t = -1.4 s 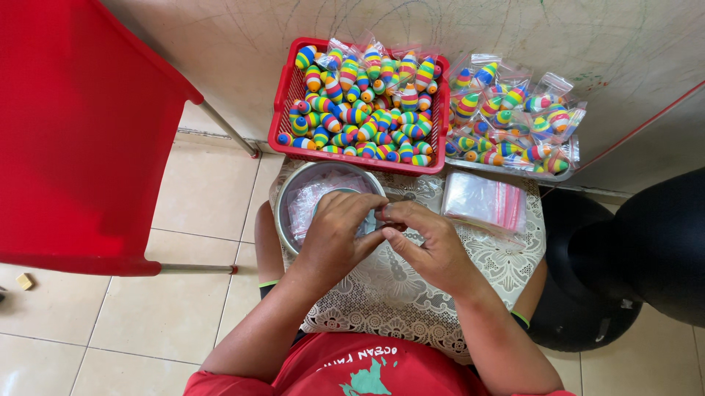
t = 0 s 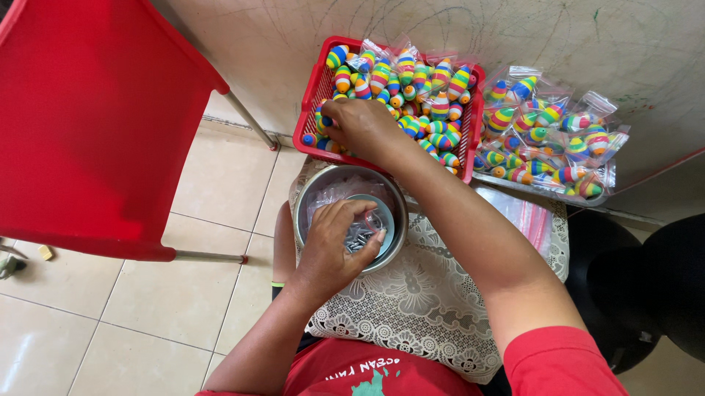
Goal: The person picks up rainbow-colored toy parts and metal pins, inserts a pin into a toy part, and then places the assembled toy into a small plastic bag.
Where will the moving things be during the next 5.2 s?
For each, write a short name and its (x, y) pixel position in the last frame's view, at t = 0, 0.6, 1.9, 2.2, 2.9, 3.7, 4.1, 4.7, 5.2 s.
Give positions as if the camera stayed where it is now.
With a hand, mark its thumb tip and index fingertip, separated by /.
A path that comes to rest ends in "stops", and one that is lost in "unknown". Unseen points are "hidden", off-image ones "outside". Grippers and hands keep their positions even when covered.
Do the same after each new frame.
rainbow-striped oval toy: (327, 117) (455, 197) (432, 224) (436, 213) (415, 220) (423, 230) (422, 234) (436, 239) (435, 254)
small clear zip bag: (369, 222) (406, 200) (432, 221) (435, 213) (427, 224) (431, 233) (429, 236) (438, 239) (438, 250)
left hand: (381, 237)/(375, 207) (417, 218)/(411, 181) (449, 238)/(453, 186) (450, 241)/(440, 198) (444, 239)/(437, 212) (438, 244)/(433, 220) (430, 239)/(431, 221) (458, 243)/(457, 222) (452, 243)/(447, 243)
right hand: (328, 130)/(326, 117) (462, 211)/(474, 189) (452, 234)/(453, 229) (463, 238)/(460, 237) (447, 250)/(457, 235) (451, 238)/(451, 236) (450, 240)/(454, 240) (456, 244)/(457, 241) (451, 245)/(451, 242)

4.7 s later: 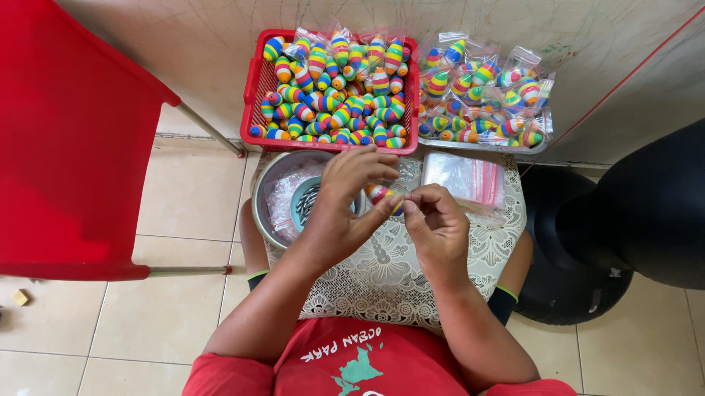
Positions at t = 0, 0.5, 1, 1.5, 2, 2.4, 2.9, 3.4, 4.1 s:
rainbow-striped oval toy: (386, 199) (389, 214) (392, 217) (387, 215) (382, 206) (384, 212) (383, 212) (378, 212) (372, 200)
small clear zip bag: (388, 199) (391, 210) (394, 212) (389, 210) (386, 204) (387, 208) (387, 207) (384, 209) (379, 200)
left hand: (402, 197)/(398, 177) (399, 199)/(396, 200) (402, 198)/(400, 199) (396, 196)/(391, 196) (395, 197)/(390, 200) (398, 202)/(391, 203) (394, 196)/(389, 199) (395, 205)/(387, 207) (384, 186)/(378, 192)
right hand: (409, 203)/(410, 200) (405, 205)/(405, 202) (405, 205)/(406, 207) (393, 207)/(392, 204) (396, 206)/(394, 204) (396, 208)/(394, 212) (397, 209)/(396, 212) (396, 212)/(391, 214) (395, 216)/(395, 220)

